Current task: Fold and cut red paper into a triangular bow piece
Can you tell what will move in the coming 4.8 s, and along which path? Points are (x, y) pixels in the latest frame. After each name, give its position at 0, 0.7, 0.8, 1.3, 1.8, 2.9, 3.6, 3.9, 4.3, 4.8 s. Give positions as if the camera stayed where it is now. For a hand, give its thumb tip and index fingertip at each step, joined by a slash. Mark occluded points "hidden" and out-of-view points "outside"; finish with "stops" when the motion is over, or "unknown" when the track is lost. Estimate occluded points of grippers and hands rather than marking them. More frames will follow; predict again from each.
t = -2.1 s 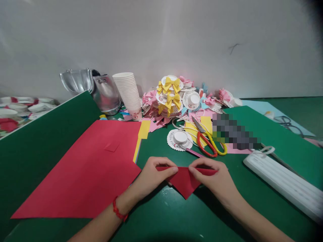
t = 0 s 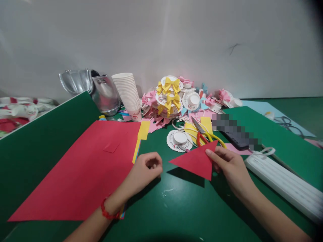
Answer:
small red folded paper square: (198, 161) (182, 169) (182, 168) (179, 164) (182, 160) (183, 159) (180, 160) (176, 163) (193, 169) (186, 174)
left hand: (161, 168)/(162, 169) (192, 188)/(179, 154) (185, 175)/(178, 156) (168, 158)/(166, 151) (171, 167)/(169, 156) (162, 162)/(169, 163) (163, 161)/(167, 165) (163, 160)/(165, 163) (169, 169)/(167, 178) (177, 168)/(175, 178)
right hand: (205, 150)/(210, 160) (186, 173)/(199, 181) (184, 178)/(201, 185) (193, 161)/(192, 159) (193, 166)/(193, 150) (203, 163)/(197, 164) (203, 159)/(198, 160) (201, 162)/(200, 151) (201, 154)/(201, 157) (188, 166)/(187, 169)

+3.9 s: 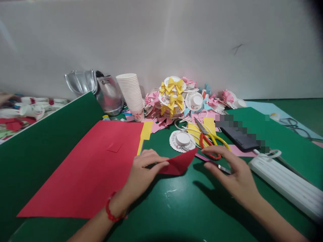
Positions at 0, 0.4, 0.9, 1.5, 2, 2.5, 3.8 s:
small red folded paper square: (180, 164) (196, 170) (189, 174) (181, 168) (174, 166) (182, 168) (186, 166)
left hand: (166, 161)/(168, 164) (173, 169)/(170, 178) (180, 168)/(179, 179) (190, 185)/(179, 151) (172, 160)/(170, 153) (165, 172)/(172, 159) (186, 176)/(183, 174)
right hand: (205, 163)/(204, 153) (205, 155)/(205, 158) (192, 166)/(190, 169) (189, 179)/(197, 187) (202, 170)/(190, 165) (196, 174)/(188, 162) (188, 175)/(193, 161)

